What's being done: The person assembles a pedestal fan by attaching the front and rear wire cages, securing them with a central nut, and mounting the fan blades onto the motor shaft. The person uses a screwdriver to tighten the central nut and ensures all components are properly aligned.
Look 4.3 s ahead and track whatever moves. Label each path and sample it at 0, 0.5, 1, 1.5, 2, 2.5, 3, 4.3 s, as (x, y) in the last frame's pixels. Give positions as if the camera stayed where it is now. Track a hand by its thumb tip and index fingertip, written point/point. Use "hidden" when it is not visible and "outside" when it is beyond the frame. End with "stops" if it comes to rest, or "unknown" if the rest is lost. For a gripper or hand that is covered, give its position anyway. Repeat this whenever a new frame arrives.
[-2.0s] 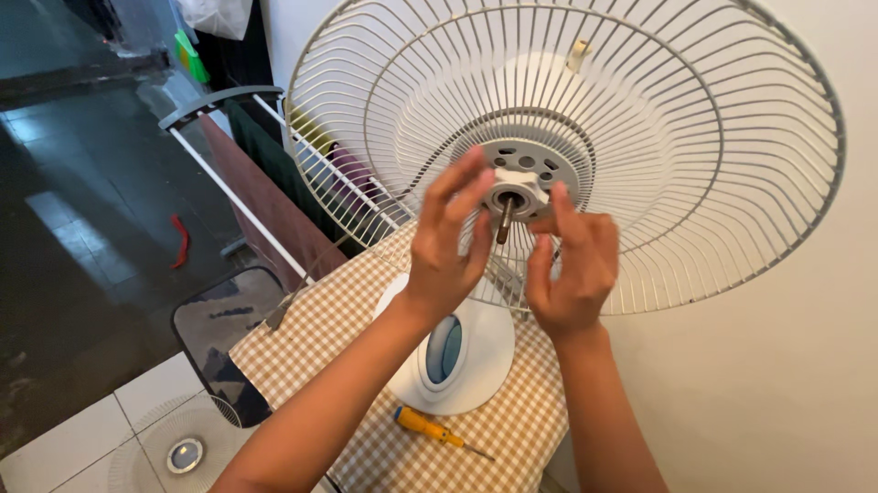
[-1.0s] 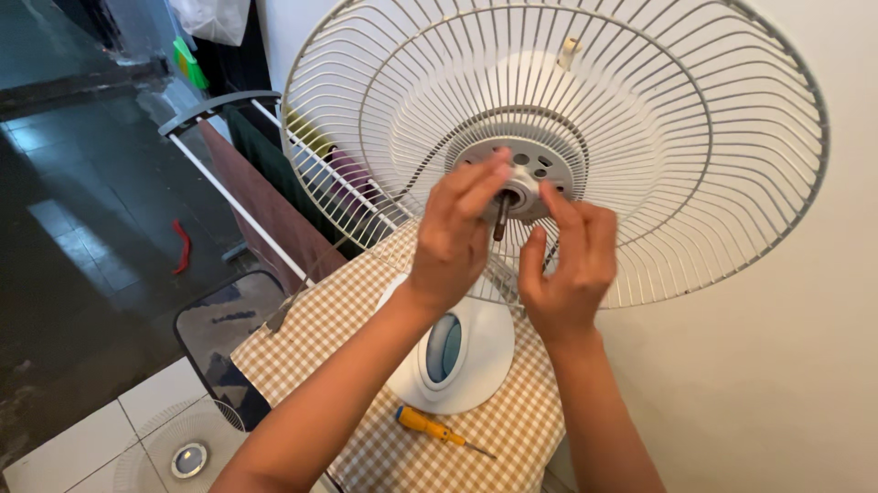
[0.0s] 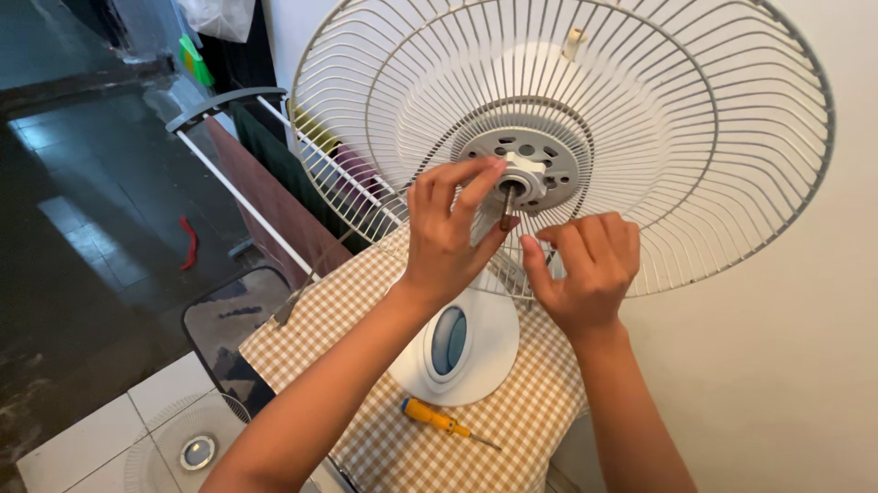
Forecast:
white plastic lock nut: (519, 179) (525, 193) (521, 197) (515, 196) (514, 183) (530, 186) (528, 191) (525, 184)
left hand: (506, 218)/(499, 164) (491, 195)/(519, 159) (511, 217)/(524, 173) (488, 210)/(531, 198) (497, 208)/(496, 165) (507, 186)/(536, 170) (522, 247)/(483, 196) (515, 232)/(510, 212)
right hand: (525, 228)/(543, 225) (556, 209)/(543, 171) (546, 210)/(535, 181) (508, 206)/(539, 180) (536, 199)/(531, 157) (507, 198)/(556, 169) (568, 216)/(552, 173) (528, 201)/(543, 170)

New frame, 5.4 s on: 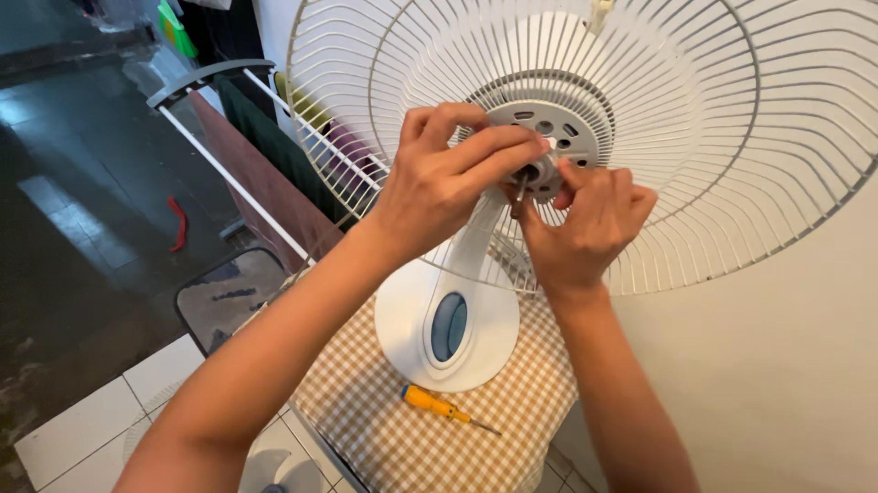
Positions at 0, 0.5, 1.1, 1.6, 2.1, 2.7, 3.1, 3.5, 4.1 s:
white plastic lock nut: (535, 164) (522, 175) (533, 171) (525, 156) (535, 169) (538, 165) (520, 155) (535, 168) (543, 164)
left hand: (498, 171)/(530, 141) (555, 192)/(498, 157) (511, 187)/(531, 157) (513, 196)/(488, 145) (534, 192)/(509, 150) (501, 157)/(534, 132) (507, 190)/(484, 135) (577, 193)/(504, 164) (572, 186)/(524, 143)
right hand: (518, 182)/(558, 162) (559, 185)/(515, 141) (515, 190)/(552, 188) (554, 174)/(558, 134) (563, 186)/(547, 142) (530, 176)/(566, 155) (538, 181)/(562, 133) (575, 169)/(518, 138) (582, 174)/(543, 130)

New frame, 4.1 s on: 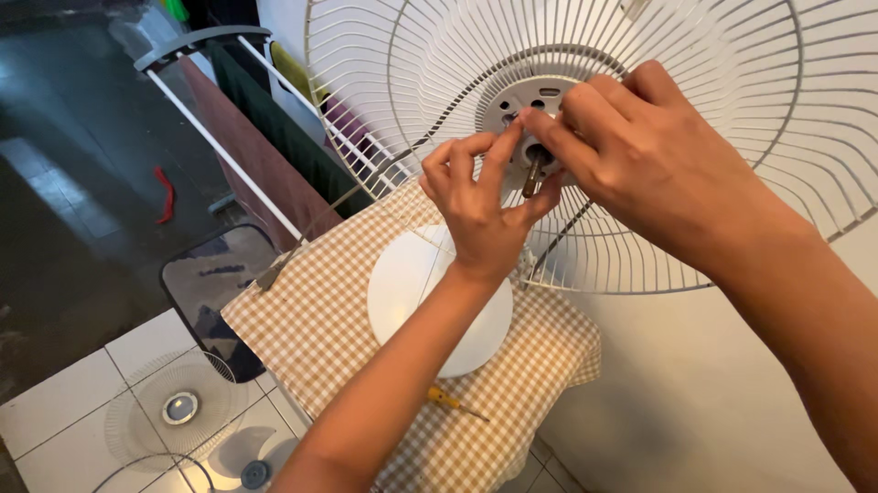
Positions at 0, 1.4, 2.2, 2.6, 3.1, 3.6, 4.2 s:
translucent blue fan blade: (255, 474) (255, 474) (255, 474) (255, 474) (255, 474) outside outside
left hand: (569, 170)/(518, 121) (269, 418)/(276, 393) outside outside outside outside outside
right hand: (580, 158)/(539, 108) (429, 343)/(413, 323) outside/(170, 490) outside outside/(244, 492) (259, 482)/(268, 475) (255, 452)/(257, 448)

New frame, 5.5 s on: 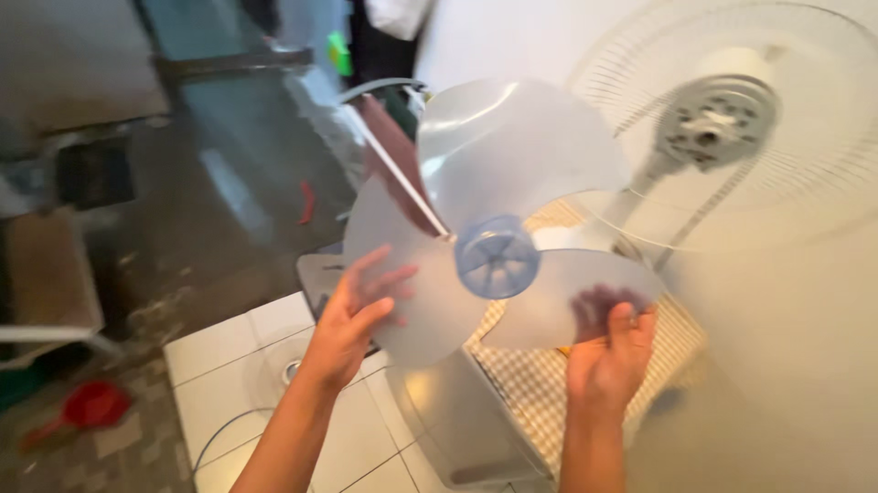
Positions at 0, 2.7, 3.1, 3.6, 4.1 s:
translucent blue fan blade: (495, 257) (736, 185) (734, 182) (753, 205) (753, 200)
right hand: (622, 307)/(630, 288) (680, 202)/(782, 202) (683, 200)/(777, 191) (710, 208)/(801, 213) (701, 209)/(791, 211)

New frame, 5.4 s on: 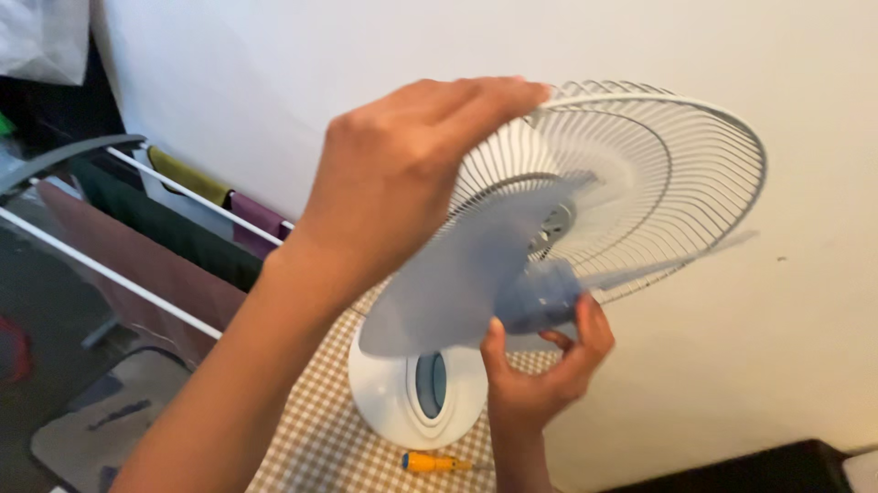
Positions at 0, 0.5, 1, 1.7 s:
translucent blue fan blade: (536, 296) (546, 301) (542, 256) (518, 249)
left hand: (475, 120)/(535, 83) (477, 108)/(539, 76) (534, 310)/(577, 258) (551, 299)/(586, 265)
right hand: (494, 322)/(584, 300) (529, 373)/(604, 364) (553, 274)/(561, 246) unknown

